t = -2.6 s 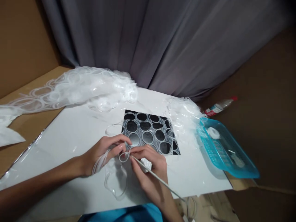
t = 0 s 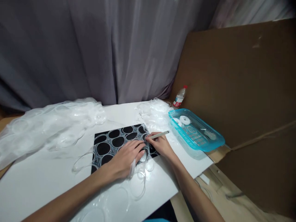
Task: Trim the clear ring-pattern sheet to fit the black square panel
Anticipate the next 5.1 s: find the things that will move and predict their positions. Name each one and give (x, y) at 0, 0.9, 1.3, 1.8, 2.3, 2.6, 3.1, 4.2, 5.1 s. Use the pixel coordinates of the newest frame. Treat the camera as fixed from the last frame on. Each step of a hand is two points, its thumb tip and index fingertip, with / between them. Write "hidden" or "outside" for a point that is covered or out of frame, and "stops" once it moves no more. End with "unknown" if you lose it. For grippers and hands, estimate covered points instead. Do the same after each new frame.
slim white craft knife: (158, 136) (157, 134) (152, 141) (156, 136) (175, 119) (163, 130) (161, 134) (159, 146) (152, 138)
bunch of clear trimmed strips: (133, 169) (138, 173) (138, 172) (138, 172) (134, 166) (130, 155) (129, 151) (123, 147) (70, 215)
left hand: (145, 151)/(148, 148) (146, 155)/(149, 146) (146, 154)/(149, 148) (145, 153)/(149, 148) (143, 147)/(147, 139) (138, 137)/(139, 129) (137, 137)/(136, 143) (131, 130)/(130, 138) (90, 179)/(83, 196)
right hand: (146, 137)/(146, 140) (147, 138)/(147, 140) (146, 140)/(146, 145) (154, 133)/(151, 133) (158, 119)/(158, 120) (145, 131)/(145, 133) (145, 134)/(145, 136) (146, 145)/(147, 150) (145, 137)/(146, 139)

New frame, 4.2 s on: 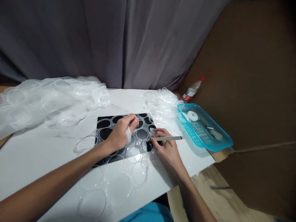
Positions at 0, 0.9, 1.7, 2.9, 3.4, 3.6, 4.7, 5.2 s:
slim white craft knife: (166, 139) (159, 130) (153, 132) (158, 136) (153, 146) (156, 136) (152, 150) (171, 115)
clear ring-pattern sheet: (126, 147) (126, 147) (119, 143) (125, 144) stops
bunch of clear trimmed strips: (129, 135) (72, 199) (99, 201) (133, 181) (136, 180) (135, 180) (135, 178) (135, 177)
left hand: (139, 119)/(137, 127) (93, 165)/(86, 181) (123, 169)/(132, 155) (144, 159)/(147, 145) (145, 160)/(146, 147) (145, 160)/(146, 147) (144, 157)/(145, 148) (143, 157)/(145, 150)
right hand: (152, 136)/(153, 141) (151, 128)/(152, 130) (136, 134)/(138, 138) (143, 137)/(144, 140) (143, 139)/(141, 141) (142, 138)/(143, 141) (143, 141)/(140, 143) (166, 112)/(163, 112)

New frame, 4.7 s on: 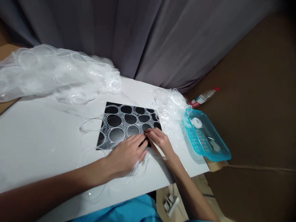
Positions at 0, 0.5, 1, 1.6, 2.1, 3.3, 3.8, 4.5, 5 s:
slim white craft knife: (155, 146) (180, 116) (182, 143) (172, 149) (153, 135) (151, 145) (148, 145) (149, 134) (148, 146)
bunch of clear trimmed strips: (135, 168) (135, 167) (132, 160) (125, 187) (117, 187) (117, 187) (117, 185) (116, 185) (116, 183)
left hand: (147, 151)/(149, 143) (146, 150)/(148, 144) (143, 143)/(145, 135) (151, 172)/(150, 161) (134, 163)/(135, 147) (134, 161)/(134, 148) (133, 159)/(134, 147) (133, 160)/(132, 148) (132, 159)/(133, 149)
right hand: (148, 136)/(144, 137) (176, 112)/(173, 112) (157, 139)/(159, 143) (155, 143)/(154, 147) (136, 136)/(136, 138) (135, 140)/(133, 143) (134, 138)/(131, 140) (132, 137)/(133, 138) (133, 139)/(131, 141)

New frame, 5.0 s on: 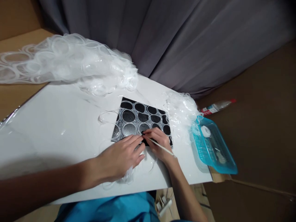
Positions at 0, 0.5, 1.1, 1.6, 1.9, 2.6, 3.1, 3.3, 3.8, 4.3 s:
slim white craft knife: (160, 146) (157, 144) (208, 130) (165, 172) (168, 150) (148, 138) (150, 176) (136, 180) (147, 164) (151, 154)
bunch of clear trimmed strips: (127, 175) (126, 173) (126, 170) (110, 169) (102, 169) (105, 181) (103, 174) (103, 172) (101, 164) (90, 158)
left hand: (144, 156)/(144, 147) (143, 154)/(145, 146) (143, 150)/(143, 149) (136, 153)/(134, 159) (123, 156)/(129, 152) (124, 159)/(130, 148) unknown
right hand: (145, 137)/(143, 139) (150, 131)/(147, 133) (181, 117)/(181, 121) (135, 179)/(139, 180) (142, 149)/(144, 150) (129, 137)/(132, 138) (124, 176)/(125, 176) (108, 185)/(114, 179) (132, 159)/(131, 165) (148, 149)/(146, 150)

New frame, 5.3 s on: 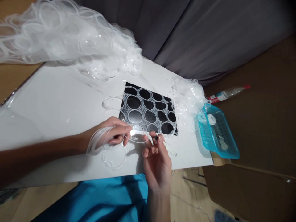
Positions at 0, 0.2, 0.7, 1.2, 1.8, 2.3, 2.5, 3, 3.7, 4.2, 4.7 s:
slim white craft knife: (163, 145) (163, 145) (167, 181) (157, 125) (152, 124) (144, 142) (142, 141) (209, 115) (161, 147) (147, 121) (140, 118)
clear ring-pattern sheet: (148, 118) (148, 118) (148, 118) (148, 112) (147, 113) (147, 115) (147, 116) (146, 117) (144, 117) (144, 111) (144, 109)
bunch of clear trimmed strips: (98, 140) (98, 142) (100, 134) (105, 153) (111, 164) (114, 162) (114, 162) (112, 161) (98, 164) (103, 180) (108, 177)
left hand: (135, 128)/(124, 143) (136, 131)/(126, 145) (120, 112)/(116, 124) (127, 134)/(130, 137) (131, 144)/(134, 135) (131, 141)/(131, 140) (131, 142)/(131, 142) (130, 142)/(138, 137) (126, 144)/(134, 141) (132, 164)/(133, 151) (131, 151)/(136, 137)
right hand: (159, 136)/(157, 139) (159, 136)/(156, 139) (118, 179)/(118, 186) (137, 121)/(138, 124) (134, 121)/(134, 125) (133, 126)/(129, 129) (134, 125)/(128, 128) (184, 101)/(184, 104) (129, 158)/(136, 156) (126, 126)/(130, 128) (121, 124)/(123, 125)

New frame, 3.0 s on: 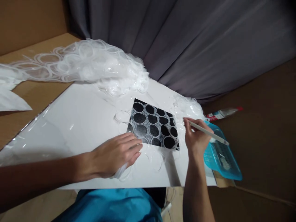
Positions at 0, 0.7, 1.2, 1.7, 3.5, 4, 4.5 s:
slim white craft knife: (207, 133) (168, 158) (155, 135) (147, 132) (154, 95) (195, 93) (184, 161)
clear ring-pattern sheet: (152, 131) (153, 131) (151, 126) (151, 124) (148, 130) (152, 132) (154, 131)
bunch of clear trimmed strips: (121, 171) (113, 171) (113, 189) (117, 187) (119, 169) (117, 170) (118, 156)
left hand: (138, 153)/(145, 149) (136, 154)/(144, 152) (139, 175)/(140, 163) (138, 162)/(142, 149) (135, 151)/(136, 152) (135, 152)/(137, 153) (137, 146)/(144, 136)
right hand: (185, 118)/(186, 121) (141, 167)/(147, 165) (137, 138)/(140, 140) (131, 136)/(133, 137) (142, 90)/(141, 94) (178, 83)/(182, 90) (146, 160)/(150, 163)

